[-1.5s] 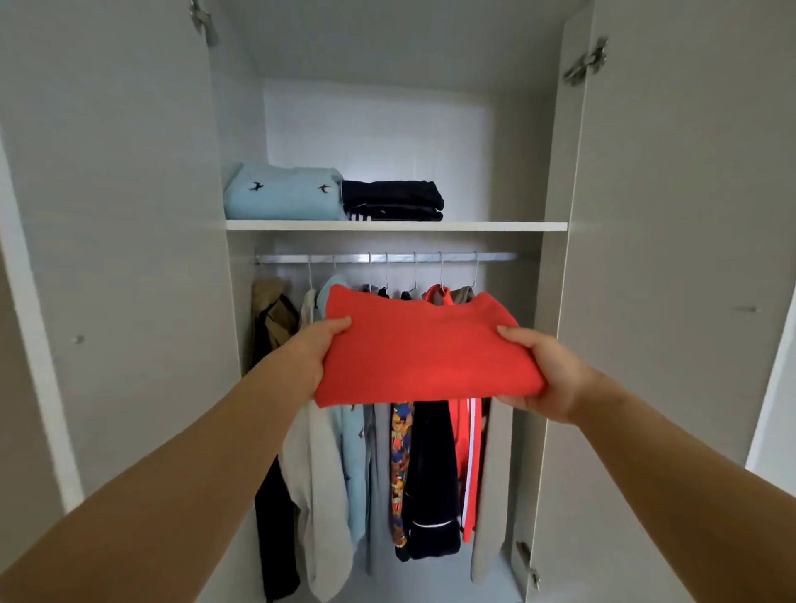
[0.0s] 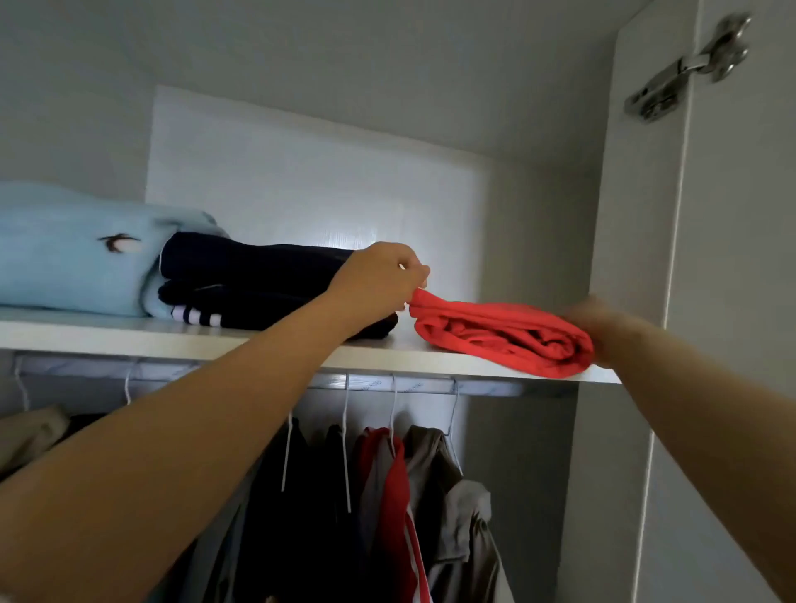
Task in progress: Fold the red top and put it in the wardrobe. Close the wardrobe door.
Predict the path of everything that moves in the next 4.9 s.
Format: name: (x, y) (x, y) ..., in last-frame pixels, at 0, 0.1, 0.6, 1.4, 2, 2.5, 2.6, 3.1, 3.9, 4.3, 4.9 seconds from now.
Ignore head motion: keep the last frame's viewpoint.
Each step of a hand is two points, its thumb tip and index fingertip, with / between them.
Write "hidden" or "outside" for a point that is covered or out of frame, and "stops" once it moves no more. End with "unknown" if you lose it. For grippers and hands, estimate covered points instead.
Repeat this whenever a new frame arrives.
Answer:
folded red top: (500, 336) (502, 330) (487, 331) (439, 321) (450, 315) (462, 327) stops
left hand: (424, 266)/(428, 285) (439, 279)/(452, 287) (455, 296)/(437, 301) (383, 278)/(384, 277) (354, 299)/(376, 267) (289, 333)/(326, 315) (245, 342)/(298, 326) unknown
right hand: (549, 323)/(539, 330) (552, 307)/(555, 302) (488, 315)/(471, 307) (458, 313)/(438, 297) (410, 338)/(384, 333) (392, 333)/(372, 328) (364, 357)/(337, 358) unknown

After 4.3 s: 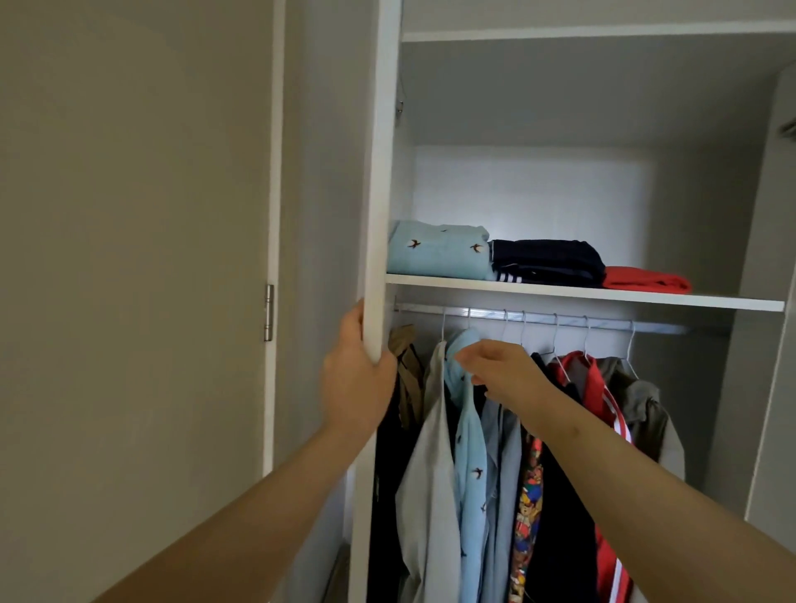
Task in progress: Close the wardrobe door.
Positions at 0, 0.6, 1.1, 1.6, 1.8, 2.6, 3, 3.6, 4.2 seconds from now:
white wardrobe door with black knob: (376, 298) (487, 302) (472, 286) (478, 307) stops
white wardrobe door with black knob: (780, 435) (780, 435) (780, 435) (780, 435) (780, 435) outside (785, 342) (682, 313) (671, 312)
left hand: (382, 339)/(363, 297) (586, 356)/(552, 307) (570, 356)/(549, 312) (775, 349)/(781, 327) outside outside (634, 364)/(647, 351) (548, 356)/(552, 332) (550, 368)/(551, 342)
right hand: (458, 351)/(449, 354) (623, 373)/(613, 372) (657, 372)/(651, 373) outside outside outside (747, 401)/(732, 394) (599, 350)/(597, 352) (591, 347)/(587, 349)

